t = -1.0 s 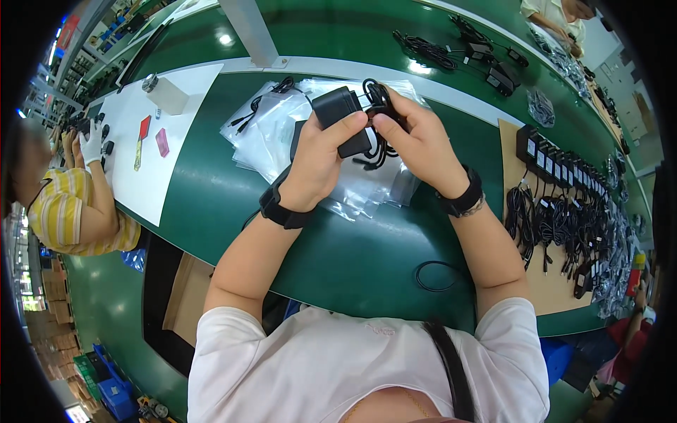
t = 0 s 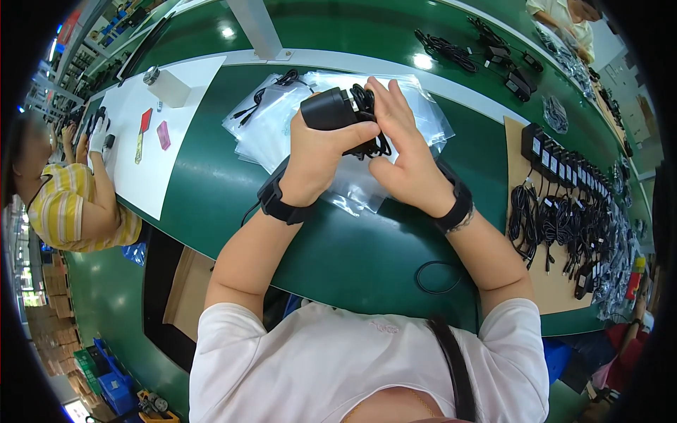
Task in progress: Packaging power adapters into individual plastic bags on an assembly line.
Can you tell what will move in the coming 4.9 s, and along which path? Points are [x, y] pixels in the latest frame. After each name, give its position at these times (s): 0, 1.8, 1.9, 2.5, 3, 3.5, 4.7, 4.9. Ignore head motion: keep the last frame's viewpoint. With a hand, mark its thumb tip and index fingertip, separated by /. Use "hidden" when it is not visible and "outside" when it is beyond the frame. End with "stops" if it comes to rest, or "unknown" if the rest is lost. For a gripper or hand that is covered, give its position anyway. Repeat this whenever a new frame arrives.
black power adapter with coiled cable: [341, 114] [547, 82] [548, 82] [479, 74] [434, 104] [402, 122] [396, 67] [401, 47]
clear plastic bag: hidden hidden hidden hidden hidden [377, 178] [387, 55] [391, 45]
left hand: [373, 128]/[367, 105] [344, 131]/[341, 132] [333, 127]/[333, 125] [352, 154]/[334, 164] [376, 138]/[349, 149] [386, 155]/[361, 141] [436, 115]/[427, 110] [428, 91]/[392, 61]
right hand: [377, 153]/[369, 88] [556, 65]/[536, 58] [558, 65]/[538, 58] [505, 74]/[480, 69] [446, 111]/[439, 103] [427, 123]/[401, 119] [414, 93]/[424, 63] [424, 73]/[412, 65]

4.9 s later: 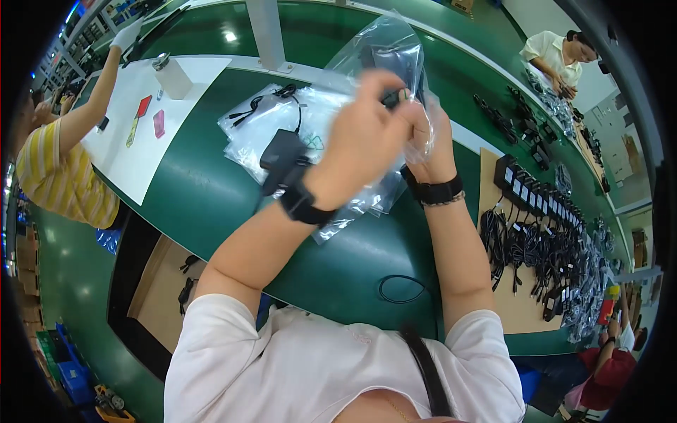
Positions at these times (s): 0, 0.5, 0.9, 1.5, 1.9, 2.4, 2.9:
black power adapter with coiled cable: [391, 69] [340, 106] [314, 111] [314, 116] [339, 139] [340, 144] [339, 147]
clear plastic bag: [383, 66] [358, 119] [343, 111] [356, 100] [357, 126] [343, 118] [342, 142]
left hand: [409, 108]/[381, 80] [357, 112]/[364, 106] [326, 114]/[332, 110] [329, 117]/[332, 104] [357, 129]/[351, 118] [318, 104]/[319, 129] [307, 111]/[295, 130]
right hand: [408, 94]/[399, 86] [358, 126]/[367, 99] [393, 107]/[411, 78] [371, 126]/[365, 96] [364, 132]/[364, 124] [374, 118]/[348, 125] [348, 136]/[332, 120]

